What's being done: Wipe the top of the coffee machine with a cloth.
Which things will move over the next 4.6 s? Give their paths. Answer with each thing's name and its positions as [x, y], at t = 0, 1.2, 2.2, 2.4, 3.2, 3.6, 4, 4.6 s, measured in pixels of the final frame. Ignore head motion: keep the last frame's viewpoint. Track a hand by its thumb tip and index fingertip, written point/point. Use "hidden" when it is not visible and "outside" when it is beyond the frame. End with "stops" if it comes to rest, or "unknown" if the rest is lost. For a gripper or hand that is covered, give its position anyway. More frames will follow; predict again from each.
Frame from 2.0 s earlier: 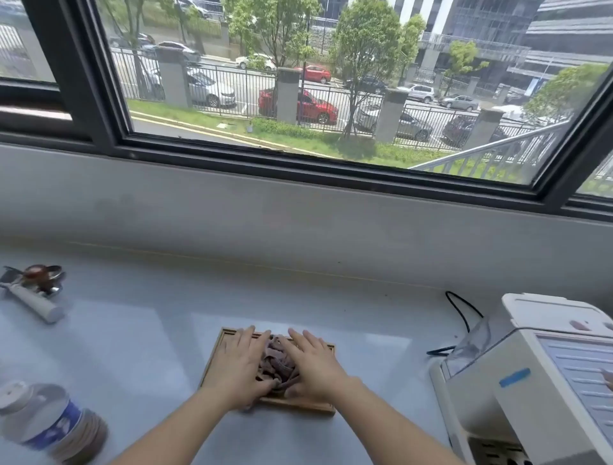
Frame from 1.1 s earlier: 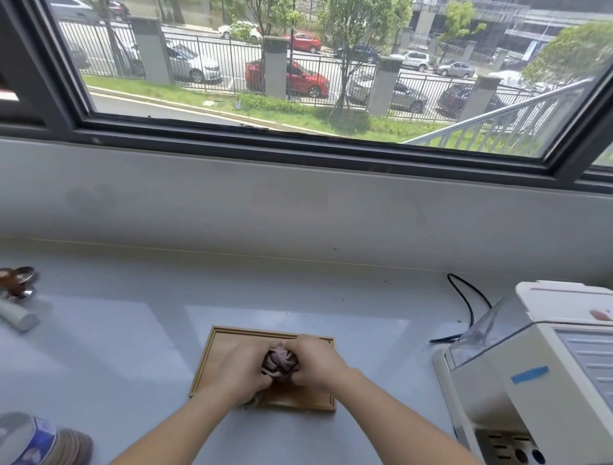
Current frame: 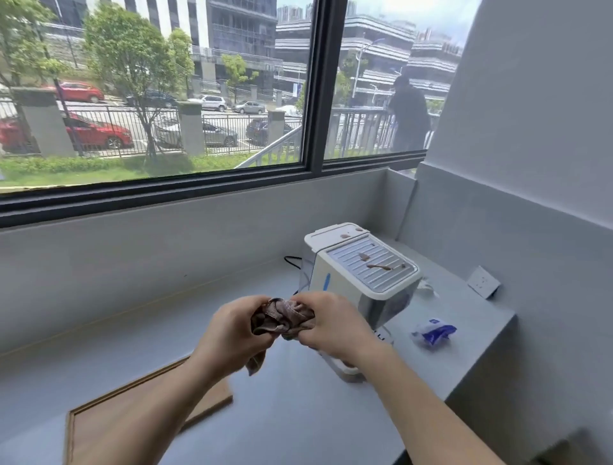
brown cloth: [282, 319] [400, 272] [395, 266] [389, 283] [380, 270] [387, 276] [380, 266] [366, 274]
left hand: [271, 334]/[278, 313] [383, 283]/[363, 268] [371, 285]/[370, 278] [369, 285]/[371, 275] [369, 289]/[370, 282] [367, 290]/[368, 282] [368, 290]/[368, 281] [379, 285]/[365, 261]
right hand: [295, 334]/[290, 313] [398, 265]/[391, 242] [397, 261]/[389, 253] [391, 278]/[383, 271] [382, 270]/[369, 265] [391, 276]/[376, 270] [385, 259]/[370, 254] [366, 277]/[348, 254]

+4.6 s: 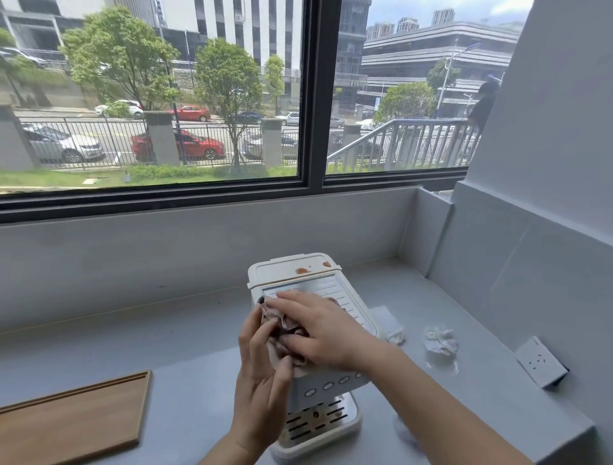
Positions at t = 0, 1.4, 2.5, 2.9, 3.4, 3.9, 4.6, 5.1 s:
brown cloth: [284, 332] [327, 284] [337, 278] [310, 258] [301, 258] [322, 264] [303, 309] [315, 337]
left hand: [287, 353]/[280, 313] [324, 282]/[330, 267] [342, 276]/[345, 266] [315, 254]/[313, 254] [305, 255]/[306, 254] [324, 259]/[327, 258] [304, 301]/[307, 294] [293, 281]/[307, 272]
right hand: [281, 336]/[266, 299] [354, 316]/[339, 292] [325, 317]/[330, 303] [329, 316]/[330, 307] [336, 312]/[331, 308] [340, 310]/[334, 312] [344, 307]/[336, 302] [309, 334]/[314, 282]

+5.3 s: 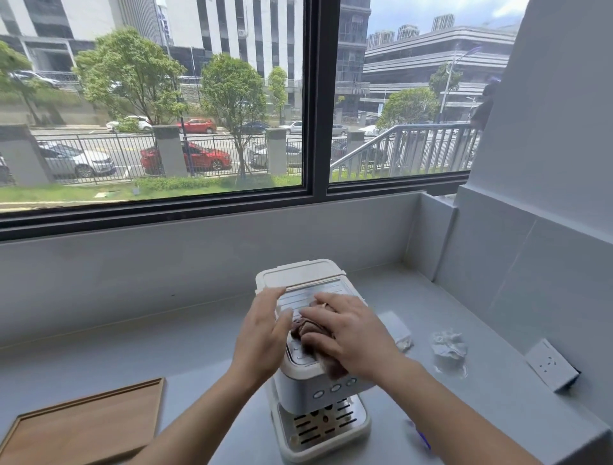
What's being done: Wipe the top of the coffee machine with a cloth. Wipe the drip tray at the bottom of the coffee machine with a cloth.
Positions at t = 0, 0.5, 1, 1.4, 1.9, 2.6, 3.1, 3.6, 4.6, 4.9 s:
brown cloth: [314, 337] [290, 286] [274, 289] [326, 296] [342, 320] [337, 332] [384, 337] [397, 402] [345, 407] [333, 411]
left hand: [287, 309]/[289, 290] [307, 343]/[307, 337] [300, 343]/[305, 339] [301, 347]/[294, 312] [302, 345]/[292, 314] [295, 348]/[288, 315] [289, 347]/[287, 318] [282, 385]/[261, 351] [309, 454]/[276, 426] [310, 457]/[271, 425]
right hand: [304, 332]/[300, 309] [275, 274]/[274, 266] [259, 279]/[256, 273] [313, 287]/[311, 279] [335, 318]/[327, 306] [329, 326]/[325, 311] [375, 327]/[378, 313] [388, 376]/[392, 390] [348, 413]/[344, 398] [337, 417]/[334, 402]

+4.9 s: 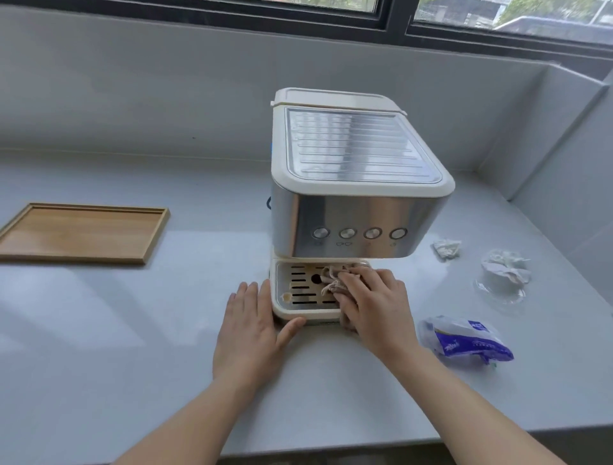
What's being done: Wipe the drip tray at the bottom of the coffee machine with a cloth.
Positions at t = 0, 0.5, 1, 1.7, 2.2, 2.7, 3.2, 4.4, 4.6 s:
brown cloth: [338, 286] [354, 286] [301, 277] [343, 284] [322, 292] [298, 288] [295, 290] [287, 290] [323, 287]
right hand: [341, 291]/[342, 278] [348, 257]/[355, 265] [300, 271]/[301, 269] [347, 285]/[341, 281] [319, 298]/[317, 290] [299, 285]/[294, 282] [292, 278]/[284, 272] [291, 282]/[281, 275] [323, 270]/[310, 268]

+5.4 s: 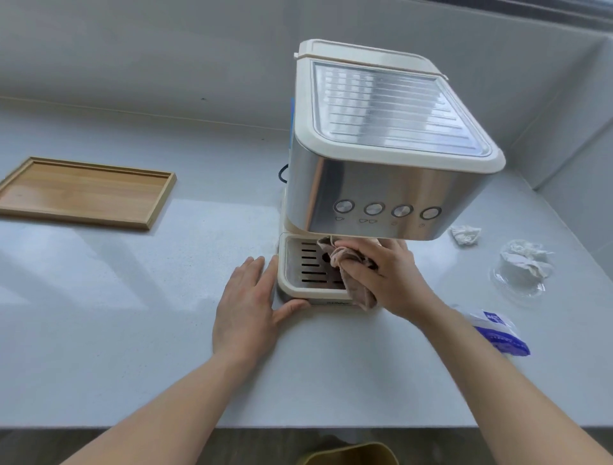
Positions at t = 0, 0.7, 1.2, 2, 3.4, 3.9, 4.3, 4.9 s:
brown cloth: [352, 269] [350, 258] [272, 257] [354, 251] [363, 279] [359, 316] [262, 329] [210, 316]
left hand: [305, 298]/[276, 257] [306, 297]/[278, 256] [297, 296]/[279, 267] [304, 298]/[280, 264] [305, 298]/[278, 267] [254, 328]/[247, 291] [221, 371]/[227, 310] [168, 339]/[179, 300]
right hand: [347, 259]/[339, 248] [347, 264]/[357, 249] [289, 258]/[286, 259] [373, 255]/[361, 253] [375, 290]/[365, 285] [365, 337]/[364, 322] [232, 367]/[253, 297] [188, 336]/[186, 300]

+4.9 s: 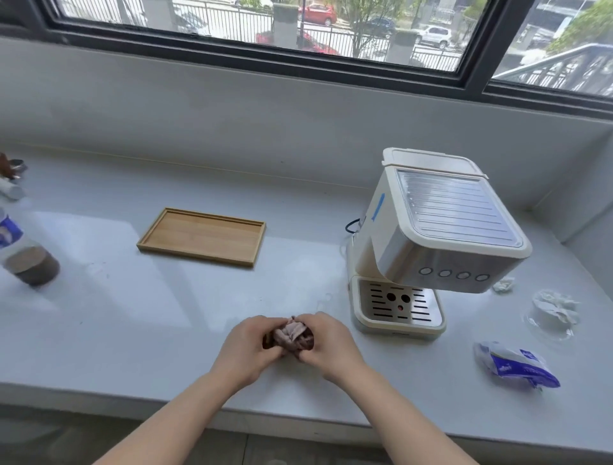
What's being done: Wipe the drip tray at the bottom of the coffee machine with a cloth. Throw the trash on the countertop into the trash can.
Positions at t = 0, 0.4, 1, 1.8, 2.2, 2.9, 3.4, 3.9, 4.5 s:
brown cloth: [290, 337] [229, 320] [224, 320] [205, 318] stops
purple and white plastic wrapper: [517, 366] [517, 366] [517, 366] [517, 366] [517, 366] [517, 366] [515, 363] [505, 358] [507, 399]
large crumpled white tissue: [556, 308] [556, 308] [556, 308] [556, 308] [556, 308] [556, 308] [546, 303] [544, 301] [548, 336]
left hand: [285, 352]/[291, 323] [216, 333]/[223, 311] [204, 332]/[208, 300] [356, 319]/[353, 278] [446, 359]/[448, 318] [530, 368]/[528, 335] [515, 359]/[502, 337] [506, 355]/[490, 339] [510, 397]/[484, 376]
right hand: [297, 350]/[291, 324] [222, 334]/[227, 312] [229, 337]/[224, 297] [381, 333]/[386, 294] [477, 371]/[482, 331] [581, 358]/[579, 338] [555, 311]/[555, 292] [568, 302]/[562, 304] [578, 342]/[566, 343]

